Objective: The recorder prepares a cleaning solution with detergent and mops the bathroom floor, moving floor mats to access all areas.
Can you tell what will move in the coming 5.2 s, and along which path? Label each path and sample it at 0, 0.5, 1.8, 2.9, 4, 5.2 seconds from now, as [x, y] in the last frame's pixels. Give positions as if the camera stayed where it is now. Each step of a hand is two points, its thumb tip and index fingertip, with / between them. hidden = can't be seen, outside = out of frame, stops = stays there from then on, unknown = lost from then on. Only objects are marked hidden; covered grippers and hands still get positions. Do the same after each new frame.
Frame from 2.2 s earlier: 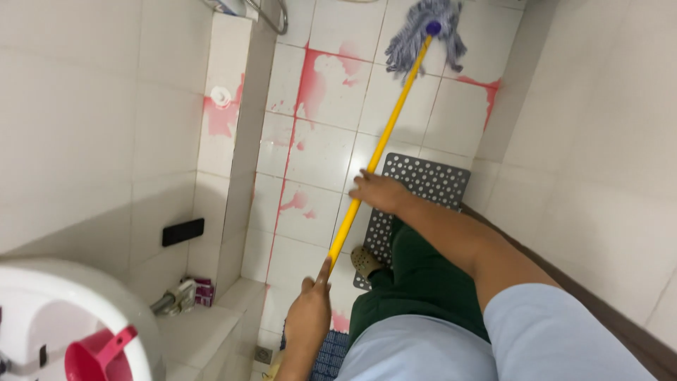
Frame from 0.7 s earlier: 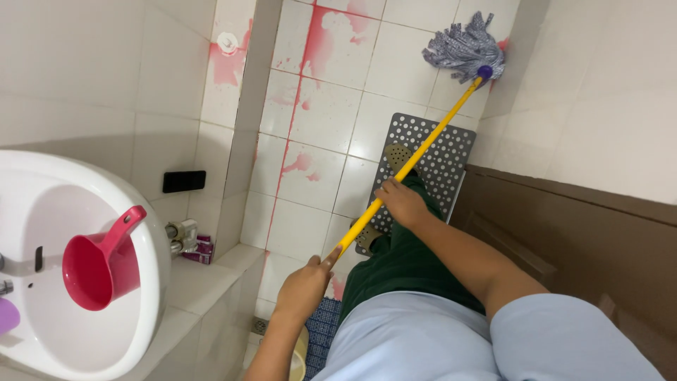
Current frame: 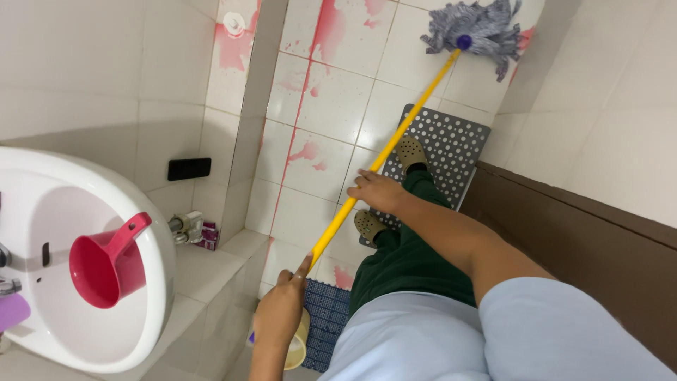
yellow-handled string mop: [394, 142] [372, 151] [391, 179] [403, 178] [476, 66] [340, 99]
left hand: [302, 287]/[308, 256] [268, 311]/[274, 277] [259, 302]/[287, 261] [279, 307]/[300, 273] [406, 162]/[416, 131] [195, 232]/[191, 215]
right hand: [364, 196]/[356, 194] [340, 212]/[331, 206] [359, 219]/[350, 212] [370, 219]/[364, 214] [459, 94]/[451, 86] [301, 141]/[295, 137]

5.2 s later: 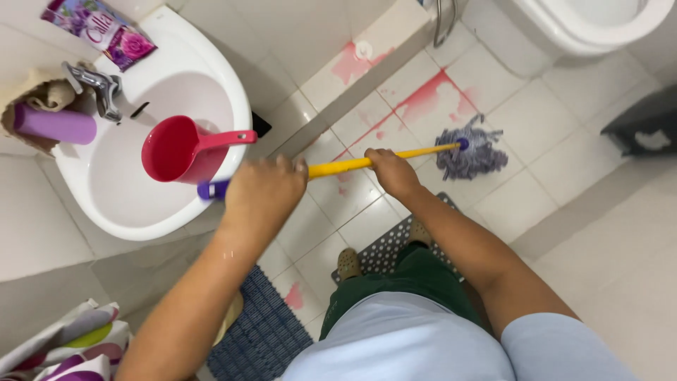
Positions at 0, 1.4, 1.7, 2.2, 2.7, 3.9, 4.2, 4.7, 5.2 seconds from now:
yellow-handled string mop: [397, 156] [371, 40] [369, 39] [388, 60] stops
gray perforated rubber mat: [389, 246] [389, 246] [389, 246] [389, 246] [389, 246] [417, 325] [422, 362] outside outside
left hand: [288, 176]/[291, 163] outside [371, 104]/[324, 109] [485, 223]/[466, 241] [481, 229]/[468, 244] [462, 228]/[444, 253] [449, 242]/[432, 280] [433, 246]/[395, 273] [378, 246]/[333, 273]
right hand: [372, 166]/[369, 161] outside [359, 10]/outside [447, 170]/[427, 168] [452, 193]/[435, 184] [415, 238]/[419, 238] [405, 247]/[410, 247] [400, 254]/[408, 252] [341, 266]/[348, 262]

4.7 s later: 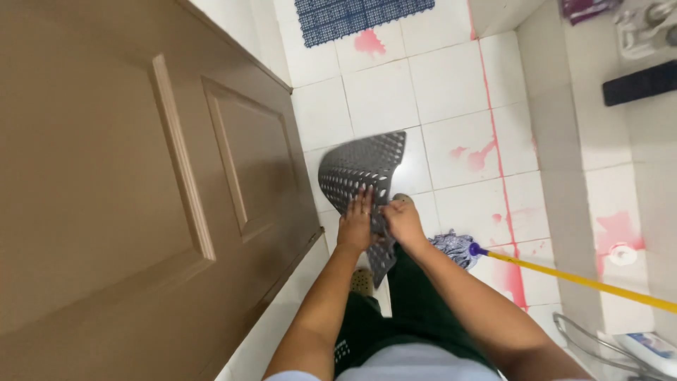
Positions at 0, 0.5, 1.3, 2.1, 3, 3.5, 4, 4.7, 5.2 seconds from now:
gray perforated rubber mat: [362, 178] [449, 134] outside outside outside outside outside outside outside
left hand: [379, 239]/[369, 189] [414, 190]/[406, 123] [304, 29]/[311, 10] outside outside outside outside outside outside
right hand: [387, 204]/[386, 213] [417, 140]/[419, 150] outside outside outside outside outside outside outside

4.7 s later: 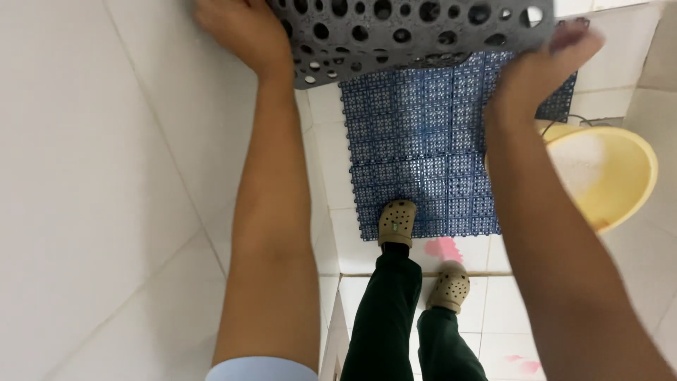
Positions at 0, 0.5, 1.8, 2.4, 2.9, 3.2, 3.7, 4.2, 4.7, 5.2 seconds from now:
gray perforated rubber mat: [402, 26] [362, 30] [364, 41] [374, 74] [388, 96] [392, 102] [384, 124] outside outside [368, 23]
left hand: outside [230, 7]/[237, 10] [346, 78]/[298, 28] [378, 94]/[343, 72] [356, 122]/[327, 99] [351, 121]/[303, 111] [344, 137]/[306, 120] [259, 37]/[229, 23] [263, 14]/[224, 23] [275, 28]/[203, 25]
right hand: [545, 20]/[553, 20] outside [487, 136]/[512, 133] [499, 174]/[530, 157] [435, 84]/[477, 61] [442, 96]/[472, 79] [446, 136]/[441, 133] outside outside outside

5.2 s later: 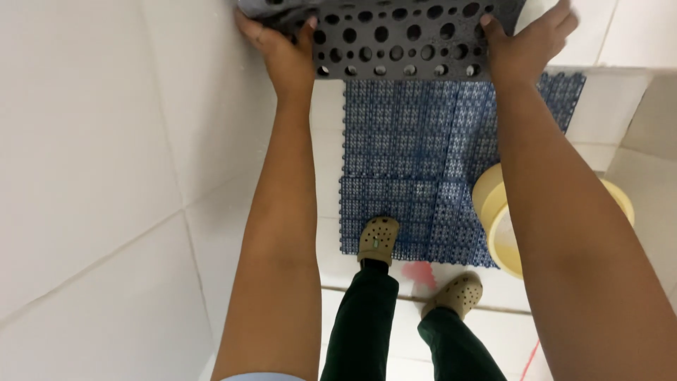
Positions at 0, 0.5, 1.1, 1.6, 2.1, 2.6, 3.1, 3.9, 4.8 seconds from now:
gray perforated rubber mat: [397, 32] [375, 42] [412, 29] [396, 43] [395, 41] [383, 62] stops
narrow blue plastic grid mat: [423, 220] [423, 220] [423, 220] [423, 220] [423, 220] [423, 220] [423, 220] [423, 220] [451, 225]
yellow plastic bucket: [529, 220] [529, 220] [529, 220] [529, 220] [529, 220] [529, 220] [529, 220] [529, 220] [601, 232]
left hand: [308, 20]/[240, 2] [301, 51]/[250, 41] [323, 18]/outside [346, 16]/outside [346, 28]/[302, 5] [399, 86]/[373, 52] [434, 203]/[428, 181] [403, 255]/[403, 247] [445, 204]/[439, 185]
right hand: [489, 29]/outside [473, 70]/[490, 69] unknown

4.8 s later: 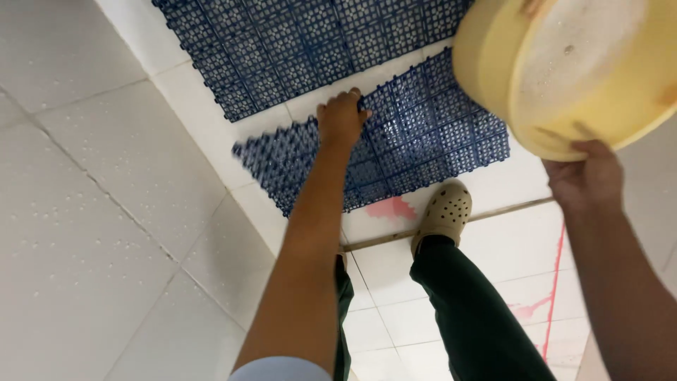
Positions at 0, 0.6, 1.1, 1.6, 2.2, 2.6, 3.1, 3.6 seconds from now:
narrow blue plastic grid mat: [381, 143] [319, 146] [320, 134] [319, 86] [319, 55] [315, 105] [276, 168] [183, 201]
wide blue plastic grid mat: [312, 37] [312, 37] [312, 37] [312, 37] [302, 36] [312, 65] [266, 121] [166, 110]
yellow plastic bucket: [577, 64] [573, 45] [548, 53] [548, 53] [561, 70] [560, 66] [566, 58] [566, 58]
left hand: [370, 118]/[355, 96] [294, 218]/[274, 216] [261, 208]/[246, 215] unknown
right hand: [572, 144]/[574, 114] [560, 145]/[534, 129] [365, 153]/[380, 133] [357, 90]/[366, 84] [537, 153]/[519, 136] [537, 158]/[528, 142] [508, 144]/[470, 151] [481, 95]/[555, 45]

